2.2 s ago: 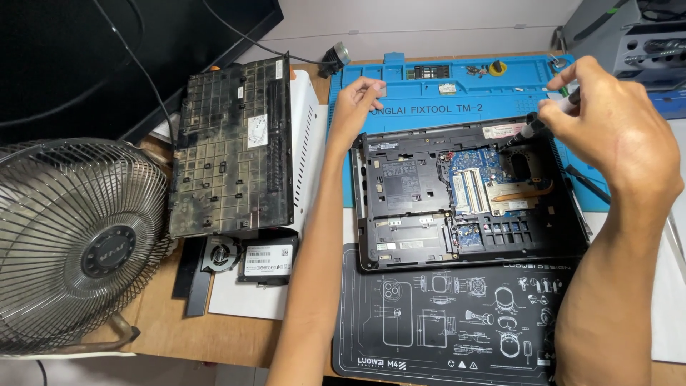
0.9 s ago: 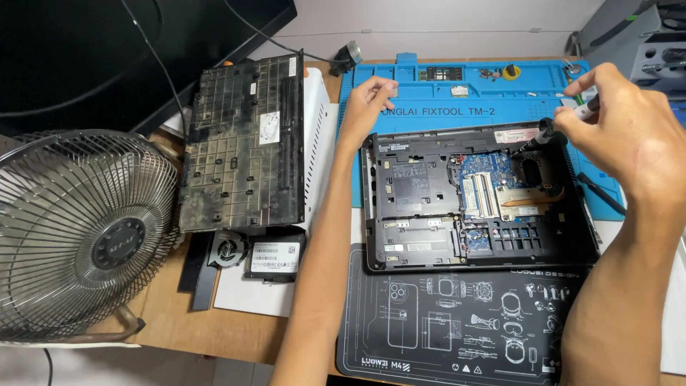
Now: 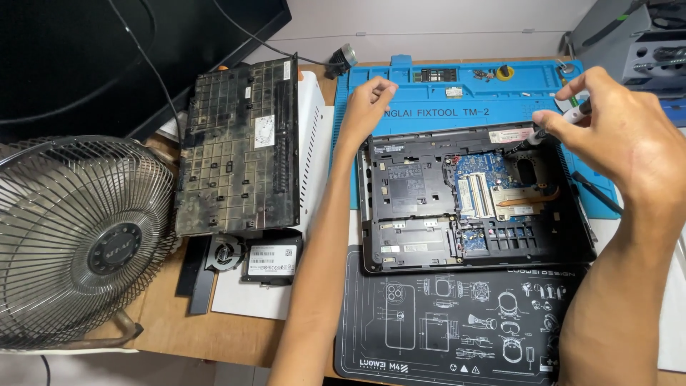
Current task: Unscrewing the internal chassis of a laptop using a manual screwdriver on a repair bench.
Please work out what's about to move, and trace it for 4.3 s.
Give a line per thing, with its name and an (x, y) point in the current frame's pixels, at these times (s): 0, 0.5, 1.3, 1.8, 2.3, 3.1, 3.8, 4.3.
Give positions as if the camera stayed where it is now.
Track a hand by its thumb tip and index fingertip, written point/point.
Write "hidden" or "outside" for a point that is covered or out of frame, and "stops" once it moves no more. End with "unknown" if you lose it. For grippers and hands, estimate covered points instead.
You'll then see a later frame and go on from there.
left hand: (393, 87)/(398, 92) (447, 108)/(445, 103) (495, 132)/(494, 120) (499, 138)/(498, 125) (503, 145)/(499, 130) (505, 151)/(506, 135) (496, 155)/(503, 138) (500, 150)/(493, 150)
right hand: (537, 113)/(566, 103) (553, 112)/(563, 107) (544, 118)/(564, 101) (549, 106)/(564, 107) (557, 120)/(563, 100) (543, 110)/(564, 104) (569, 113)/(580, 94) (568, 103)/(578, 84)

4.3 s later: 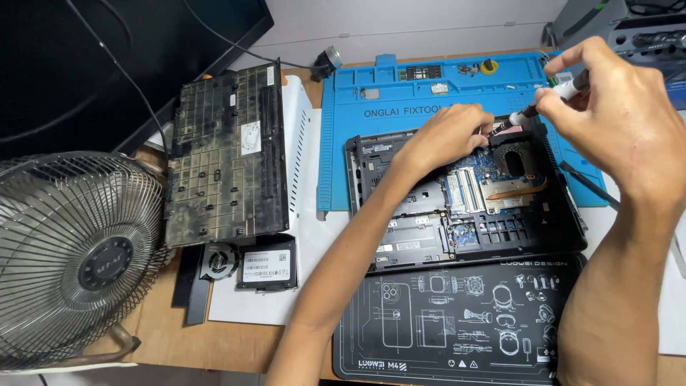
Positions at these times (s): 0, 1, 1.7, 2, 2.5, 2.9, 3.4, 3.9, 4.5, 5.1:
black and silver precision screwdriver: (541, 104) (545, 98) (553, 98) (557, 99) (554, 101) (553, 103) (548, 105) (537, 99) (559, 95) (566, 94)
left hand: (485, 143)/(478, 144) (488, 133)/(478, 136) (447, 114)/(457, 121) (431, 104)/(439, 109) (395, 105)/(416, 84) (424, 114)/(426, 89) (431, 115)/(428, 88) stops
right hand: (545, 94)/(554, 74) (547, 82)/(565, 67) (554, 80)/(569, 67) (559, 84)/(574, 68) (554, 87)/(569, 71) (559, 86)/(573, 72) (551, 86)/(565, 73) (535, 89)/(547, 74) (552, 83)/(568, 64) (559, 83)/(577, 61)

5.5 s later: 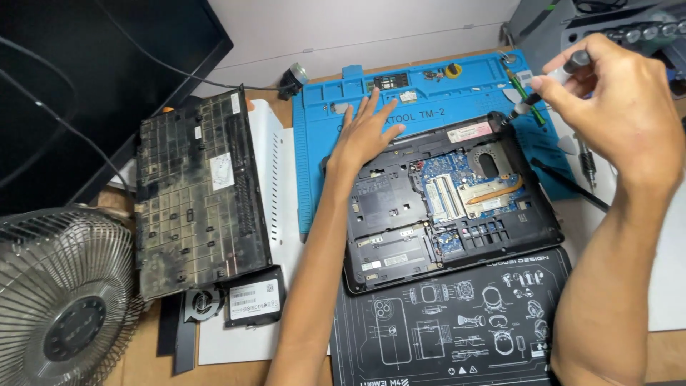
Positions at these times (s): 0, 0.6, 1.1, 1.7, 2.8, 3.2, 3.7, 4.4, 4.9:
black and silver precision screwdriver: (543, 89) (547, 84) (544, 81) (541, 81) (540, 79) (536, 72) stops
right hand: (535, 83)/(553, 75) (544, 76)/(558, 73) (540, 66)/(572, 70) (547, 67)/(561, 60) (537, 63)/(546, 58) (536, 64)/(575, 25) (525, 64)/(562, 34) (537, 42)/(574, 38) (555, 45)/(572, 33)

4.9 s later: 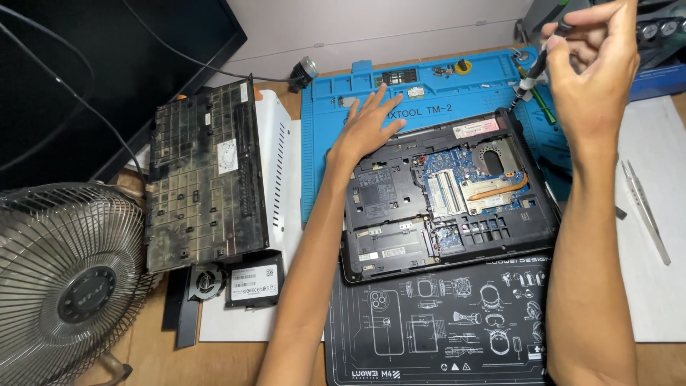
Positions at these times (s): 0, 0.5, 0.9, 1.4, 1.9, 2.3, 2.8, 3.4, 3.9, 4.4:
right hand: (559, 37)/(575, 24) (543, 36)/(570, 28) (556, 41)/(568, 26) (544, 36)/(577, 25) (547, 38)/(574, 26) (544, 38)/(576, 27) (549, 39)/(576, 26) (548, 37)/(578, 25) (542, 41)/(574, 25) (551, 38)/(571, 25)

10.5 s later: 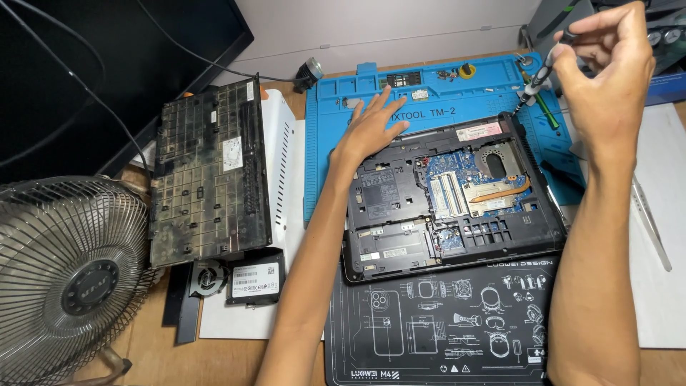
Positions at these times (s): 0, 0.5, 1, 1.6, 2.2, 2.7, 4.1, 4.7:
right hand: (560, 44)/(581, 29) (555, 47)/(581, 31) (537, 53)/(577, 32) (547, 45)/(574, 33) (554, 46)/(575, 31) (542, 47)/(572, 33) stops

